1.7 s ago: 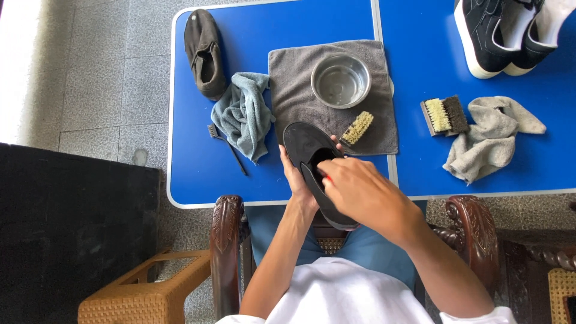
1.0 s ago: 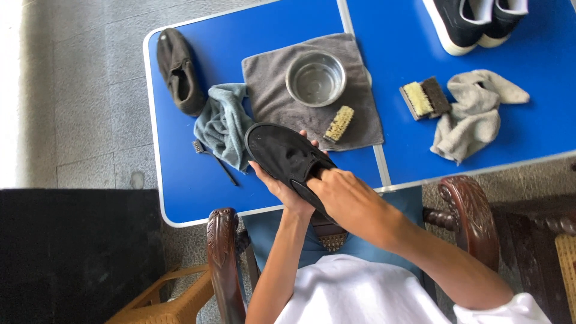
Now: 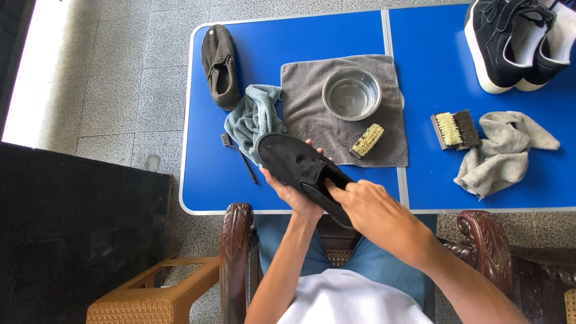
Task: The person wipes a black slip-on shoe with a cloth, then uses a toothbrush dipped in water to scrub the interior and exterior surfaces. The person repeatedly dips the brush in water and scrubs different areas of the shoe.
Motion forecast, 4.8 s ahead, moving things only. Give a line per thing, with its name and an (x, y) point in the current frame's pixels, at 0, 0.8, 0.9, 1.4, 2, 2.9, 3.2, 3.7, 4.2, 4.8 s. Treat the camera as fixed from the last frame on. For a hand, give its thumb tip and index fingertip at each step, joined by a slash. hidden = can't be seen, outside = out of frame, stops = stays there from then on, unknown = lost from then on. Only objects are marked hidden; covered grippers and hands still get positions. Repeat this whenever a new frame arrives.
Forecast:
left hand: (269, 171)/(303, 145) (266, 169)/(301, 144) (261, 170)/(296, 143) (259, 166)/(294, 141) (260, 162)/(295, 140) (264, 167)/(305, 144) (260, 167)/(297, 142) (263, 177)/(305, 145) (260, 182)/(295, 148) (257, 187)/(289, 154)
right hand: (339, 196)/(339, 209) (341, 190)/(332, 196) (350, 194)/(335, 196) (338, 187)/(328, 186) (337, 178)/(326, 172) (323, 174)/(326, 163) (335, 178)/(343, 171) (318, 182)/(332, 176) (325, 183)/(334, 183) (327, 179)/(342, 189)

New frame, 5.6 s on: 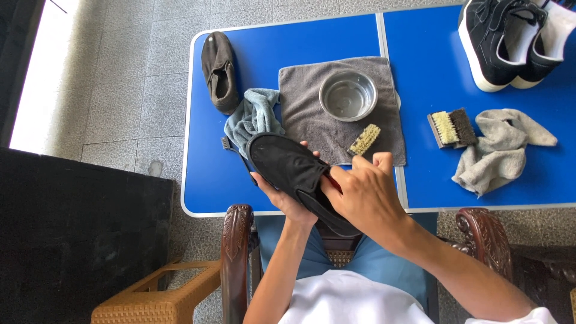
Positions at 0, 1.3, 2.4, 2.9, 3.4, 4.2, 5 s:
black slip-on shoe: (299, 178) (297, 158) (307, 166) (301, 177) (297, 179) stops
toothbrush with red and clear handle: (329, 179) hidden (367, 149) (372, 99) (359, 99) (348, 103) (370, 74)
left hand: (259, 178)/(294, 152) (268, 141)/(298, 127) (270, 138)/(317, 129) (269, 141)/(312, 131) (272, 138)/(316, 130) (250, 150)/(289, 144) (266, 134)/(317, 125)
right hand: (318, 177)/(339, 190) (312, 158)/(324, 172) (385, 160)/(377, 161) (385, 107)/(380, 102) (374, 107)/(367, 101) (361, 110)/(357, 111) (387, 91)/(382, 89)

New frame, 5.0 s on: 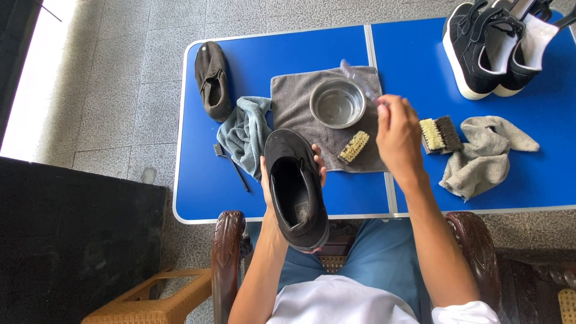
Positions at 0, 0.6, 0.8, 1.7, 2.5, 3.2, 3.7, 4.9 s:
black slip-on shoe: (296, 189) (303, 188) (303, 187) (299, 186) (298, 173) (296, 173) (290, 174) (291, 178)
toothbrush with red and clear handle: (367, 88) (365, 111) (366, 122) (364, 103) (324, 183) hidden hidden hidden
left hand: (266, 147)/(317, 138) (264, 150)/(318, 141) (265, 151)/(319, 143) (259, 149)/(313, 143) (258, 149)/(306, 135) (265, 155)/(311, 140) (262, 160)/(306, 143) (271, 174)/(313, 156)
right hand: (385, 106)/(379, 103) (381, 121)/(376, 118) (381, 127)/(376, 128) (381, 119)/(375, 114) (340, 201)/(331, 185) (331, 190)/(320, 187) (338, 188)/(320, 186) (319, 188)/(311, 186)

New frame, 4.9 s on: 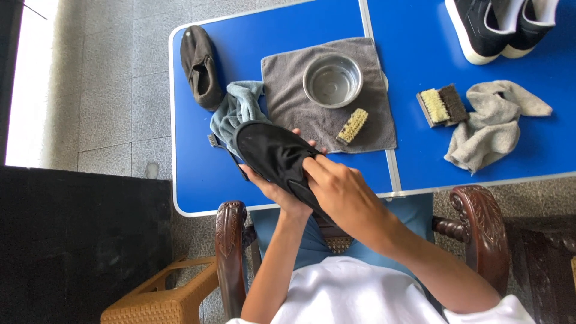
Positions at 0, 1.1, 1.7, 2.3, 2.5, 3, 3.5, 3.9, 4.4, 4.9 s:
toothbrush with red and clear handle: hidden hidden (312, 186) (307, 181) (309, 181) (314, 181) (306, 180) (306, 180) (327, 185) (318, 186)
left hand: (263, 162)/(306, 140) (253, 164)/(292, 134) (242, 168)/(279, 135) (245, 171)/(280, 137) (245, 172)/(280, 137) (247, 173)/(280, 137) (242, 170)/(279, 134) (243, 167)/(282, 134) (235, 166)/(273, 134) (254, 163)/(300, 133)
right hand: (312, 174)/(303, 172) (304, 172)/(303, 190) (322, 185)/(316, 197) (306, 185)/(296, 186) (307, 179)/(302, 184) (318, 179)/(312, 194) (320, 181)/(299, 189) (327, 184)/(306, 184) (359, 187)/(332, 184) (317, 185)/(306, 191)

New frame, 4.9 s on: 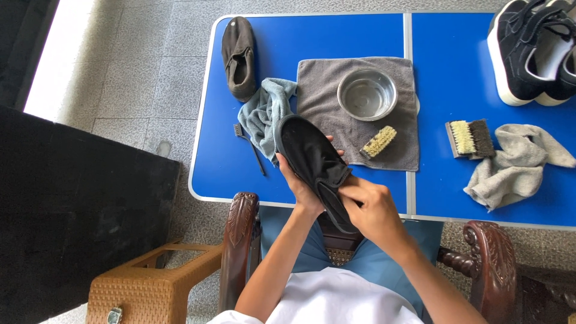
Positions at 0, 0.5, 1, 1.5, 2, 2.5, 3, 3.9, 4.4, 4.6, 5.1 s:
left hand: (281, 160)/(329, 138) (269, 155)/(323, 138) (276, 158)/(322, 139) (280, 160)/(327, 141) (279, 161)/(321, 145) (276, 162)/(319, 145) (280, 155)/(334, 146) (278, 162)/(324, 142) (278, 160)/(319, 143) (277, 161)/(321, 142) (283, 159)/(328, 144)
right hand: (340, 192)/(328, 196) (349, 216)/(331, 194) (353, 196)/(335, 195) (347, 201)/(330, 203) (347, 206)/(329, 202) (350, 202)/(332, 203) (339, 192)/(343, 202) (341, 187)/(328, 188) (345, 199)/(329, 195) (344, 192)/(332, 189) (355, 185)/(346, 187)

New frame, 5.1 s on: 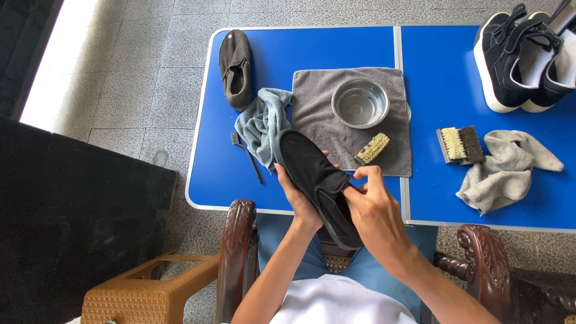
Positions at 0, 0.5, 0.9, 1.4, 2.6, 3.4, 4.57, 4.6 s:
toothbrush with red and clear handle: hidden hidden (349, 195) (353, 200) (360, 197) stops
left hand: (280, 168)/(324, 153) (281, 168)/(325, 151) (272, 168)/(309, 150) (266, 169)/(304, 148) (279, 171)/(318, 152) (284, 172)/(329, 154) (278, 173)/(321, 155) (275, 173)/(316, 154)
right hand: (351, 193)/(342, 195) (347, 189)/(345, 191) (356, 203)/(353, 206) (353, 203)/(352, 205) (357, 201)/(355, 195) (346, 193)/(355, 199) (346, 192)/(351, 160) (345, 193)/(351, 161)

